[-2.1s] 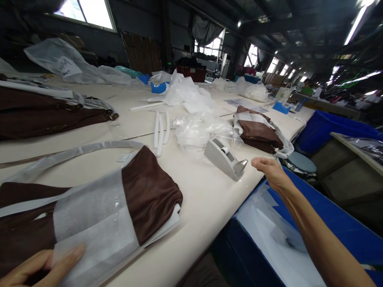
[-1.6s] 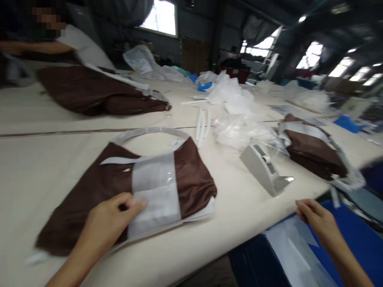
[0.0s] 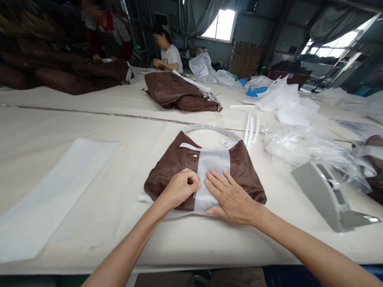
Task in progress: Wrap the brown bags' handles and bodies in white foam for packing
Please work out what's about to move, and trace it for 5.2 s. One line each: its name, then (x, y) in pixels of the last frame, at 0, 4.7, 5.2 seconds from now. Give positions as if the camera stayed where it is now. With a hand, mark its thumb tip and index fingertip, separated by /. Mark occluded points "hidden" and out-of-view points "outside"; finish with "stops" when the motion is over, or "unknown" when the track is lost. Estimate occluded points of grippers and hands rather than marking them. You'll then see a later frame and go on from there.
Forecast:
left hand: (199, 185)/(198, 188) (180, 172)/(184, 174) unknown
right hand: (208, 216)/(205, 183) (177, 105)/(178, 107) (167, 96)/(170, 100)

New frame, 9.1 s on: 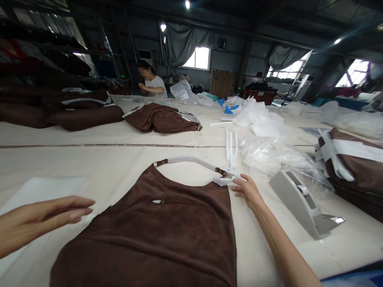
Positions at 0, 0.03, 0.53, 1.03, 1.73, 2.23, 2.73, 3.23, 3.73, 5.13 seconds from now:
brown handbag with buckled handle: (159, 231) (159, 229) (176, 214) (167, 219) (173, 219) (175, 215) (175, 216) (174, 211) (173, 215) (166, 237)
right hand: (234, 179)/(238, 175) (233, 178)/(236, 175) (229, 158)/(225, 157) (236, 172)/(234, 174) (231, 180)/(229, 182) (215, 156)/(211, 156) (220, 148)/(221, 151) (211, 174)/(208, 171) (223, 167)/(224, 164) (235, 223)/(237, 210)

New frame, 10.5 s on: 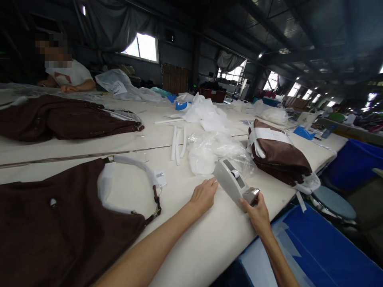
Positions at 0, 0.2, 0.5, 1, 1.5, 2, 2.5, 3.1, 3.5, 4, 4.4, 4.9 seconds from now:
brown handbag with buckled handle: (57, 223) (57, 223) (57, 223) (57, 223) (57, 223) (57, 223) (57, 223) (19, 258) (20, 258) (3, 275) (3, 279) (3, 284)
grey tape dispenser: (234, 183) (235, 184) (243, 201) (241, 213) (236, 234) stops
small white foam sheet: hidden hidden hidden hidden (200, 183) (222, 190) outside (185, 272) (189, 232) outside (158, 220) (118, 223)
left hand: (212, 191)/(218, 187) (224, 189)/(221, 184) (219, 208)/(222, 213) (204, 184)/(200, 173) (172, 232)/(180, 221) (158, 256)/(167, 251) (145, 283)/(152, 277) (153, 230)/(155, 224) (127, 220)/(128, 224) (88, 239)/(103, 235) (96, 242)/(103, 243) (105, 241)/(100, 256)
right hand: (242, 197)/(249, 190) (243, 197)/(249, 196) (254, 221)/(262, 213) (261, 237)/(261, 220) (205, 189)/(204, 179) (221, 187)/(222, 192) (160, 286)/(171, 277) (185, 266)/(190, 251) (193, 235)/(191, 225) outside (160, 223)/(163, 223) (114, 225)/(117, 221)

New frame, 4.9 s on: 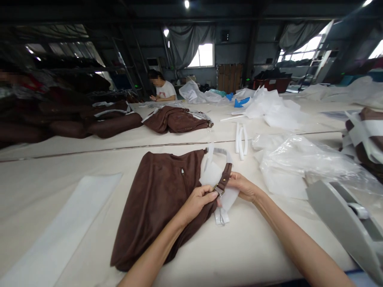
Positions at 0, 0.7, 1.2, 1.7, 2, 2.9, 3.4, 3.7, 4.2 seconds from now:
small white foam sheet: (221, 185) (219, 188) (220, 192) (219, 189) (217, 189) (216, 188) (217, 195) (218, 201) (216, 199)
left hand: (218, 192)/(214, 201) (218, 195)/(216, 184) (215, 195)/(218, 189) (221, 198)/(222, 191) (219, 194)/(223, 185) (222, 200)/(224, 193) (217, 199)/(212, 195) (215, 199)/(214, 200) (212, 200)/(209, 194)
right hand: (222, 185)/(218, 184) (222, 185)/(220, 185) (237, 202)/(231, 193) (225, 189)/(229, 191) (225, 188)/(228, 189) (222, 185)/(217, 180) (224, 197)/(217, 194) (224, 195)/(219, 200) (223, 192)/(221, 200)

